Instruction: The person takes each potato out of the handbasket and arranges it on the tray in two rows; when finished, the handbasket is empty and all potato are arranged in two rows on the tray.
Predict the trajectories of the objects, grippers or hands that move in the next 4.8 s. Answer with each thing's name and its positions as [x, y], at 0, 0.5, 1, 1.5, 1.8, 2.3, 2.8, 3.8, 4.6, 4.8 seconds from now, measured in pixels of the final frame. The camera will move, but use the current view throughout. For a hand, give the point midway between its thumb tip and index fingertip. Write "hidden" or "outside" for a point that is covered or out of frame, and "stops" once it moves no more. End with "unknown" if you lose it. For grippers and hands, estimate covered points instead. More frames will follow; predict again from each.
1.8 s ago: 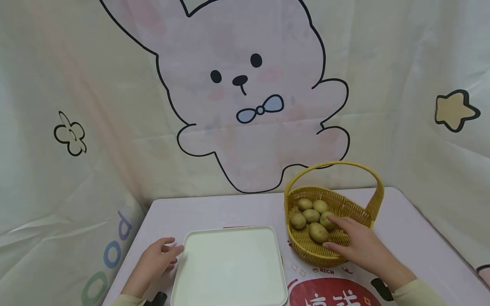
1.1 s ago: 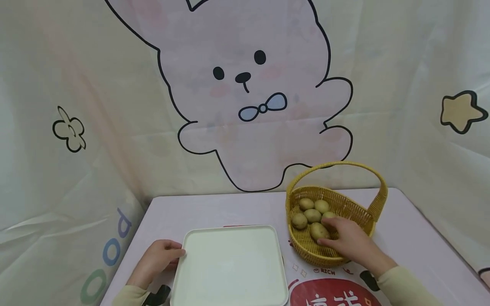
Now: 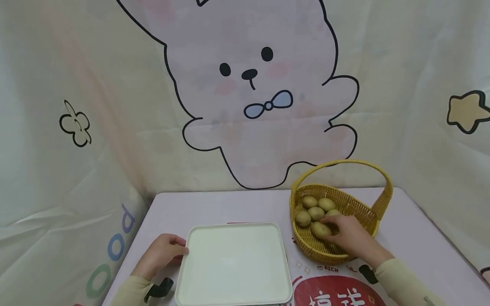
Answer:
yellow-brown potato: [321, 230] [320, 230] [316, 225] [274, 224] [242, 228] [214, 235] [211, 239] stops
right hand: [326, 232] [326, 231] [320, 227] [278, 226] [245, 229] [217, 237] [214, 241] [211, 241] [279, 236] [312, 233]

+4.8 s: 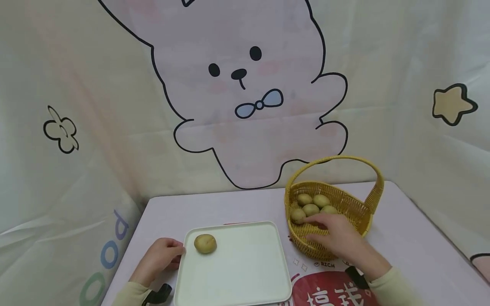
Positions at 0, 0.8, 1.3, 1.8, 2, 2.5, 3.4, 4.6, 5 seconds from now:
yellow-brown potato: [329, 212] [327, 214] [330, 216] [332, 220] [332, 220] [326, 216] [253, 228] [233, 240] [232, 240]
right hand: [308, 230] [334, 210] [335, 215] [336, 218] [336, 220] [330, 217] [255, 228] [234, 240] [233, 240]

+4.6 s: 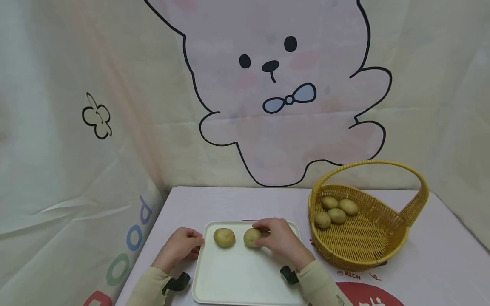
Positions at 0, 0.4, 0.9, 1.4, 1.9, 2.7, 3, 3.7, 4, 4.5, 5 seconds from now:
yellow-brown potato: [348, 207] [348, 207] [348, 207] [348, 207] [348, 207] [348, 207] [347, 206] [344, 204] [339, 212] [307, 229] [279, 235]
right hand: [255, 238] [254, 238] [256, 235] [313, 228] [353, 202] [356, 208] [355, 207] [351, 204] [346, 214] [313, 232] [285, 238]

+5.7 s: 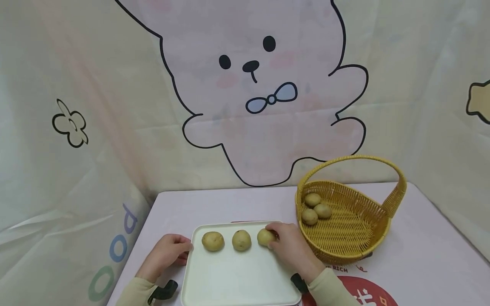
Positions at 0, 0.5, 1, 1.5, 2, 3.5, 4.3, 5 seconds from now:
yellow-brown potato: [312, 200] [312, 200] [312, 200] [312, 200] [312, 200] [312, 200] [313, 201] [318, 210]
right hand: [271, 239] [272, 237] [271, 238] [271, 238] [271, 238] [320, 200] [318, 201] [323, 210]

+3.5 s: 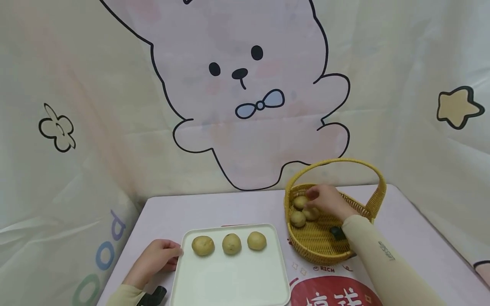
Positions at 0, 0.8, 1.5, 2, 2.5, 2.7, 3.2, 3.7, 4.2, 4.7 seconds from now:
yellow-brown potato: [301, 202] [301, 202] [306, 210] [278, 230] [226, 255] [212, 263] [196, 278] [199, 279] [195, 281] [194, 281]
right hand: [308, 202] [306, 203] [310, 211] [282, 232] [228, 257] [215, 266] [196, 282] [200, 282] [197, 283] [201, 281]

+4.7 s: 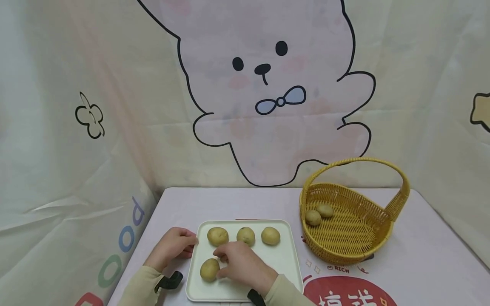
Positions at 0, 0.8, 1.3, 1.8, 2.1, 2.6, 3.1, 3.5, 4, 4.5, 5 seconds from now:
yellow-brown potato: [325, 211] [325, 211] [325, 211] [325, 211] [325, 211] [325, 211] [326, 209] [326, 209] [306, 229] [259, 248] [243, 265]
right hand: [217, 270] [258, 256] [323, 220] [332, 205] [333, 211] [329, 212] [329, 210] [329, 210] [309, 231] [261, 252] [245, 269]

